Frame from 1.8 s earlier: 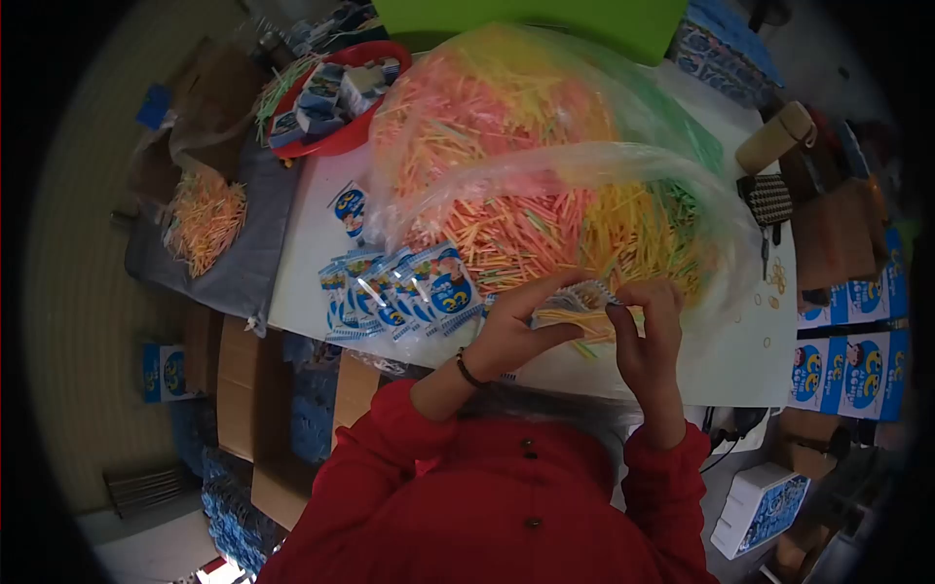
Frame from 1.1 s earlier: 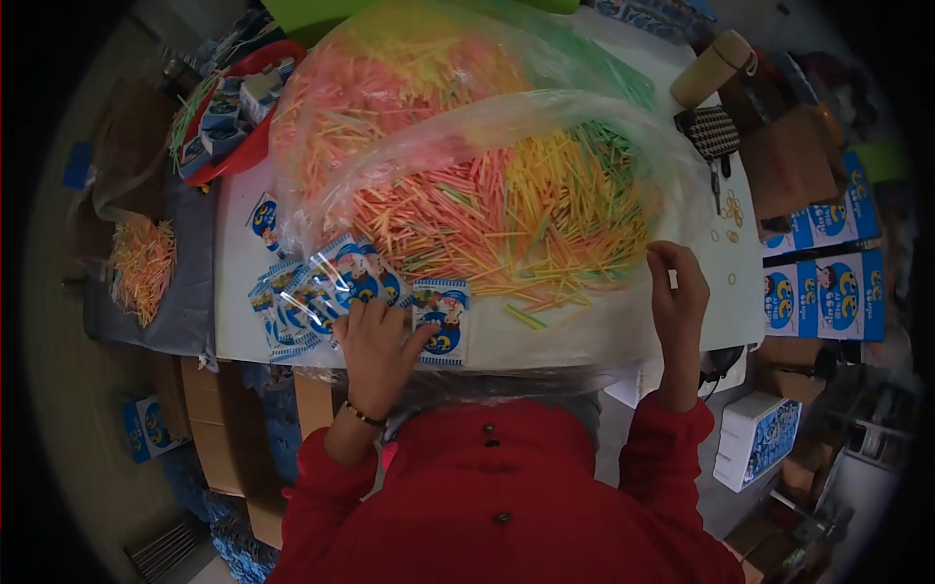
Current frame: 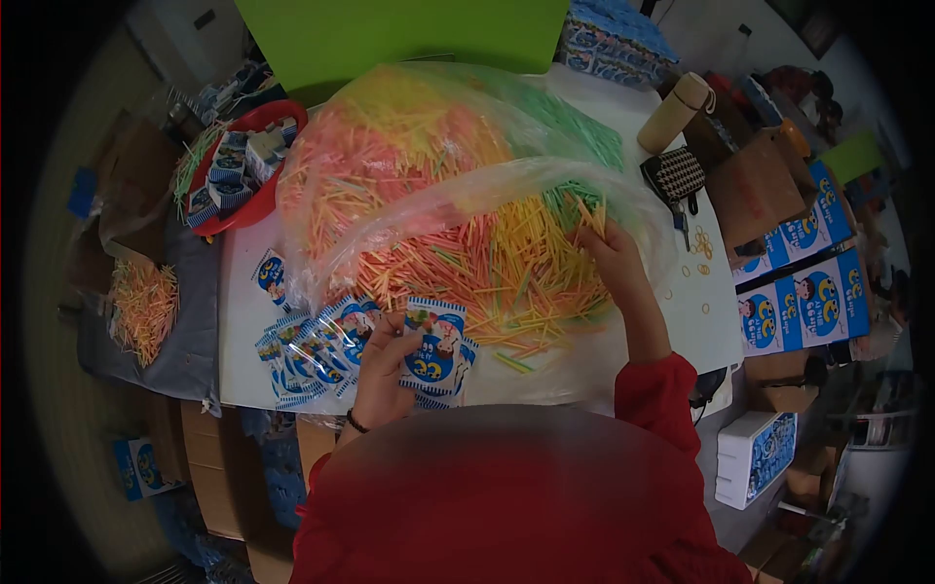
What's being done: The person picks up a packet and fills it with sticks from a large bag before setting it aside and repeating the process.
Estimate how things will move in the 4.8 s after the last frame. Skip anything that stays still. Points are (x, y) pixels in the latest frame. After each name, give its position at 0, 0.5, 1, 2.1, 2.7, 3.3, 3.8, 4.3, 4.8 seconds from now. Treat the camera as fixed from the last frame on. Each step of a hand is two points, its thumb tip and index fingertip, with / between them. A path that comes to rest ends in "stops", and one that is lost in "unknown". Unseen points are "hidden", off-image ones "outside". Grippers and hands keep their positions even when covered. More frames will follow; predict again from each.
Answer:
blue cartoon candy packet: (434, 343) (486, 329) (531, 315) (546, 327) (492, 298) (498, 324) (503, 326) (497, 323) (497, 277)
bunch of yellow candy sticks: (592, 219) (580, 270) hidden hidden (606, 270) (612, 281) (593, 287) (537, 308) hidden
left hand: (416, 336)/(416, 317) (474, 329)/(482, 307) (519, 306)/(533, 291) (522, 308)/(538, 308) (476, 286)/(491, 281) (486, 324)/(502, 319) (496, 336)/(506, 325) (496, 337)/(509, 322) (494, 290)/(500, 262)
right hand: (581, 233)/(576, 233) (568, 267)/(562, 259) (553, 274)/(536, 268) (550, 294)/(538, 284) (594, 276)/(591, 265) (599, 279)/(590, 272) (585, 288)/(575, 281) (517, 318)/(508, 311) (528, 283)/(530, 246)

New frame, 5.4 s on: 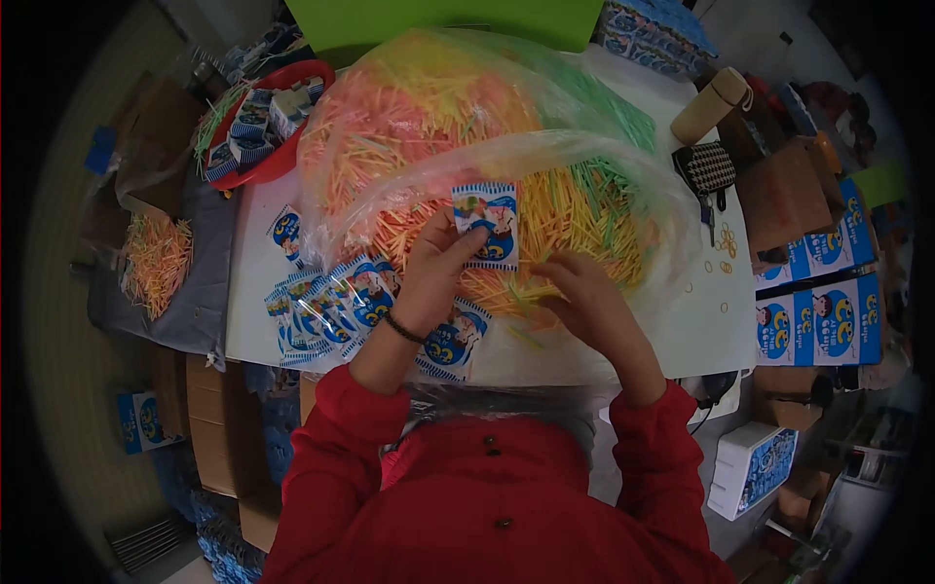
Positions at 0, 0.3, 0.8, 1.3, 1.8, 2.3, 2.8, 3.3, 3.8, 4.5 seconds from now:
blue cartoon candy packet: (485, 225) (488, 267) (512, 287) (519, 292) (518, 297) (508, 303) (475, 302) (368, 294) (385, 298) (385, 298)
blue cartoon candy packet: (454, 337) (454, 337) (454, 337) (454, 337) (454, 337) (454, 337) (454, 337) (454, 337) (454, 337) (457, 318)
few yellow candy sticks: hidden hidden (604, 262) (562, 272) (576, 267) (527, 282) hidden hidden hidden hidden
left hand: (487, 236)/(487, 208) (494, 286)/(491, 256) (519, 307)/(520, 271) (524, 314)/(526, 272) (520, 316)/(520, 277) (507, 312)/(511, 277) (503, 316)/(503, 286) (392, 297)/(345, 273) (431, 324)/(420, 316) (459, 324)/(462, 297)
right hand: (549, 290)/(548, 266) (555, 297)/(554, 293) (597, 268)/(608, 238) (558, 288)/(573, 242) (568, 278)/(571, 253) (548, 289)/(538, 275) (523, 306)/(504, 290) (617, 288)/(619, 272) (614, 257)/(615, 243) (595, 269)/(569, 241)

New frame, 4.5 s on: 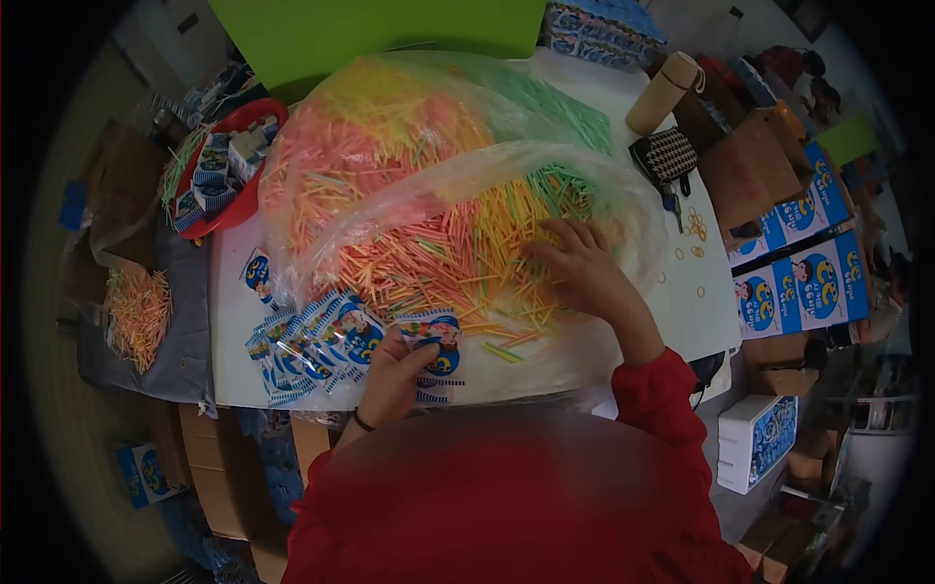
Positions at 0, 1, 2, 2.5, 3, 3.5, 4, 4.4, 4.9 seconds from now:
blue cartoon candy packet: (430, 343) (441, 337) (498, 311) (480, 284) (486, 307) (494, 310) (493, 314) stops
bunch of yellow candy sticks: hidden (566, 277) (565, 268) (564, 263) (578, 266) (558, 286) (537, 290) (545, 298) (524, 303)
left hand: (432, 348)/(432, 321) (442, 343)/(445, 324) (496, 304)/(509, 301) (474, 285)/(487, 280) (478, 300)/(492, 294) (487, 320)/(498, 307) (488, 329)/(500, 316) (490, 325)/(505, 312) (487, 322)/(502, 301)
right hand: (562, 275)/(532, 251) (546, 262)/(544, 246) (525, 267)/(505, 267) (552, 263)/(548, 258) (572, 264)/(564, 252) (562, 275)/(546, 282) (544, 265)/(530, 275) (529, 296)/(518, 298) (506, 311)/(495, 302)

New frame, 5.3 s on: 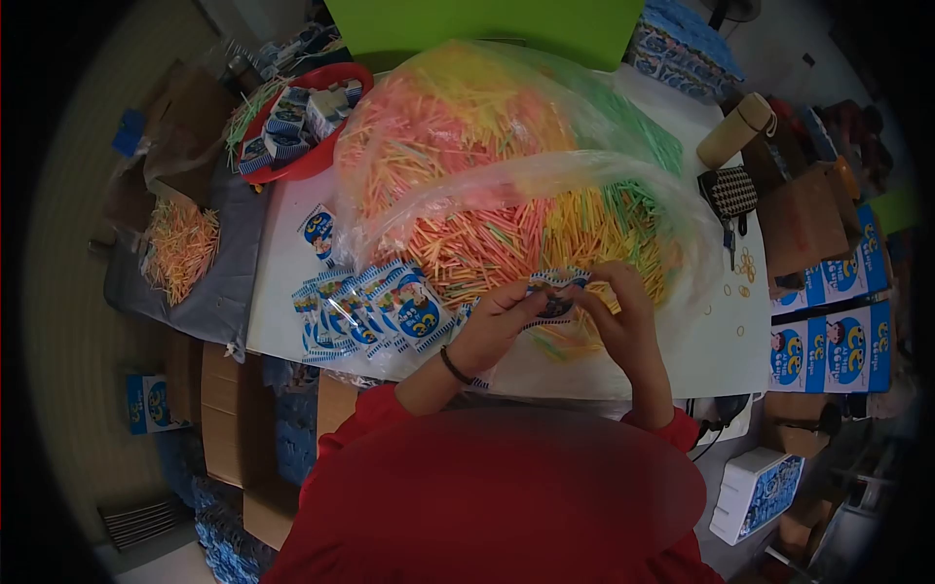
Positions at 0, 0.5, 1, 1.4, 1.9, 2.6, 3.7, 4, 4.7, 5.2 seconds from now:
blue cartoon candy packet: (555, 296) (504, 298) (526, 324) (514, 331) (457, 336) (421, 288) (423, 300) stops
blue cartoon candy packet: (486, 344) (486, 344) (486, 344) (486, 344) (486, 344) (486, 344) (496, 294) (516, 272) (509, 277) (543, 321)
blue cartoon candy packet: hidden hidden hidden hidden hidden hidden (530, 279) (541, 264) (525, 256) (525, 256)
bunch of yellow candy sticks: hidden hidden hidden hidden hidden hidden (617, 297) (641, 284) (611, 304) (631, 306)
left hand: (543, 302)/(561, 285) (508, 315)/(515, 305) (526, 346)/(533, 327) (528, 350)/(537, 332) (488, 342)/(483, 316) (477, 344)/(456, 321) (488, 301)/(488, 276) (486, 286)/(491, 264) (496, 277)/(510, 271) (528, 328)/(538, 317)
right hand: (577, 306)/(587, 274) (597, 324)/(583, 314) (606, 313)/(627, 278) (551, 330)/(550, 320) (585, 320)/(573, 309) (627, 302)/(617, 288) (610, 292)/(612, 271) (648, 268)/(646, 253) (617, 295)/(609, 286) (642, 290)/(620, 287)

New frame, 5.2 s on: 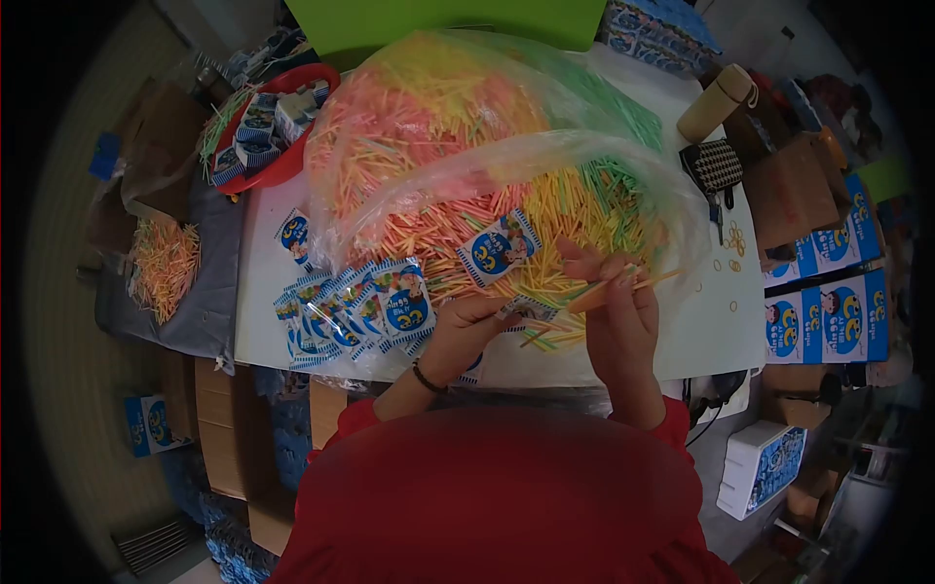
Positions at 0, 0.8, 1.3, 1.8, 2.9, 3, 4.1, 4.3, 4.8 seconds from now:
blue cartoon candy packet: (526, 310) (522, 295) (402, 297) (390, 307) stops
blue cartoon candy packet: (498, 247) (498, 247) (498, 247) (508, 242) (561, 352) (556, 338) (556, 307) (559, 309) (555, 291)
bunch of yellow candy sticks: hidden hidden hidden hidden hidden (571, 278) (633, 283) (609, 286) hidden
left hand: (511, 318)/(521, 306) (517, 306)/(529, 276) (415, 298)/(382, 265) (496, 250)/(483, 232) (547, 358)/(538, 348) (543, 346)/(540, 338) (543, 317)/(554, 312) (545, 319)/(556, 309) (548, 311)/(566, 290)
right hand: (624, 272)/(600, 270) (542, 306)/(546, 248) (596, 282)/(596, 270) (623, 287)/(632, 275) (572, 291)/(573, 276) (581, 286)/(581, 274) (654, 266)/(639, 262) (617, 275)/(599, 279) (573, 301)/(573, 258)

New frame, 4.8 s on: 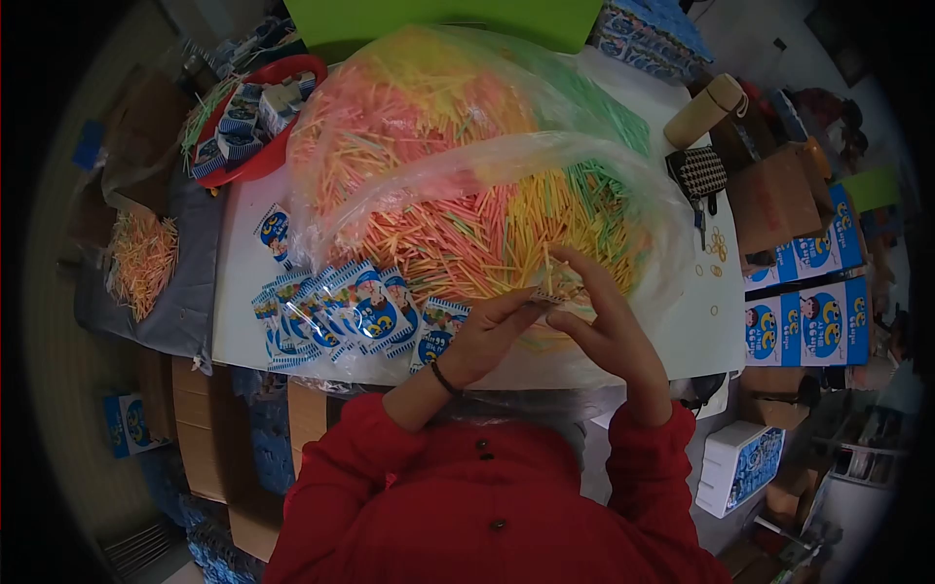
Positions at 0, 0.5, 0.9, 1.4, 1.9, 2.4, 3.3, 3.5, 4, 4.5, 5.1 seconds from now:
blue cartoon candy packet: (545, 296) (482, 325) (381, 285) (396, 298) stops
blue cartoon candy packet: (437, 334) (437, 334) (437, 334) (437, 334) (451, 316) (504, 300) (528, 323) (526, 319) (532, 327) (526, 331) (545, 296)
bunch of yellow candy sticks: hidden hidden hidden hidden (613, 203) (564, 285) (611, 292) (594, 298) (602, 313) (559, 313) hidden
left hand: (533, 314)/(550, 294) (503, 338)/(494, 300) (418, 308)/(392, 284) (436, 342)/(418, 336) (442, 314)/(430, 306) (488, 292)/(502, 280) (515, 326)/(532, 314) (514, 320)/(532, 306) (517, 340)/(529, 324) (522, 346)/(537, 321) (531, 308)/(545, 270)
right hand: (559, 305)/(561, 262) (558, 319)/(561, 305) (631, 288)/(629, 283) (547, 194)/(569, 186) (593, 219)/(585, 226) (568, 280)/(561, 268) (626, 280)/(604, 280) (599, 288)/(581, 286) (617, 305)/(596, 303) (546, 324)/(536, 329) (566, 299)/(577, 283)

